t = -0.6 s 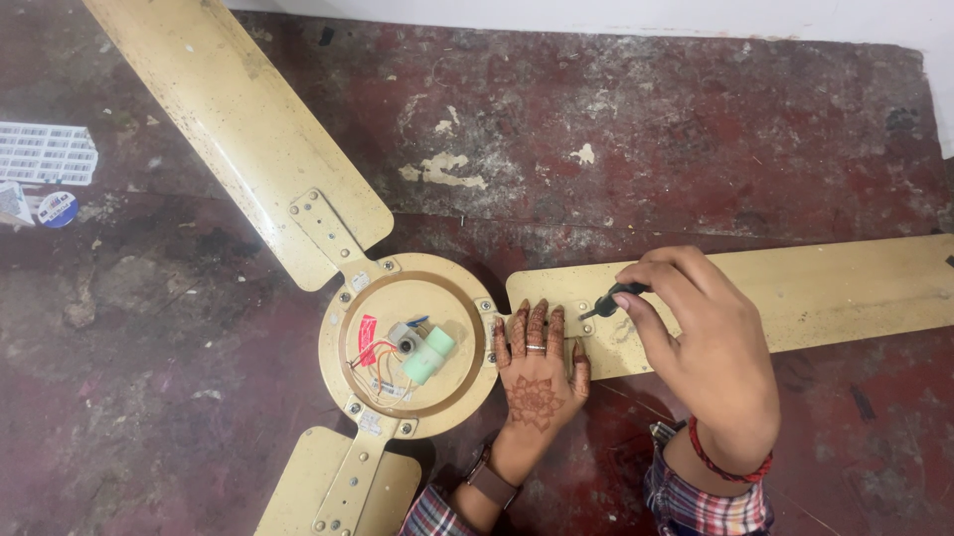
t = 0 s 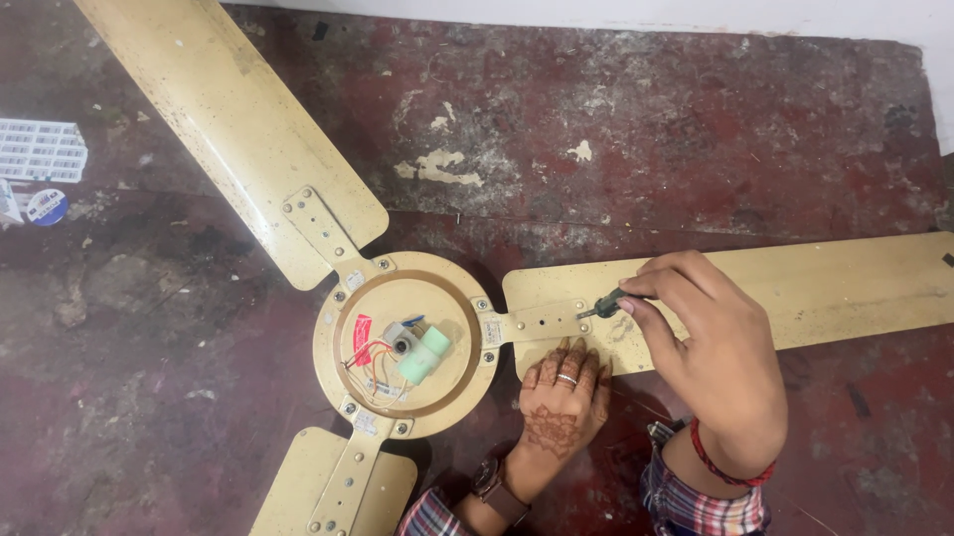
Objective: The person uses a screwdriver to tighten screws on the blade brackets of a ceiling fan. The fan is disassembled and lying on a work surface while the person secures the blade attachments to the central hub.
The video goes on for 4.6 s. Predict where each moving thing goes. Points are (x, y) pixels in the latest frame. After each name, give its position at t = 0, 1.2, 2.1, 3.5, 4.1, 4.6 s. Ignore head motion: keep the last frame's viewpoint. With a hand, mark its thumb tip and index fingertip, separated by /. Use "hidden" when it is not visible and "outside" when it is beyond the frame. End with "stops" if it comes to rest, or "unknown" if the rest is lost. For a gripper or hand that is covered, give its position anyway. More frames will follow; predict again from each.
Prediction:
left hand: (602, 369)/(593, 350) (599, 365)/(584, 328) (619, 315)/(639, 249) (609, 315)/(609, 251) (611, 317)/(611, 262) (618, 317)/(600, 283)
right hand: (626, 300)/(631, 283) (624, 302)/(626, 274) (619, 299)/(637, 276) (611, 307)/(624, 278) (619, 307)/(615, 288) (645, 316)/(618, 309)

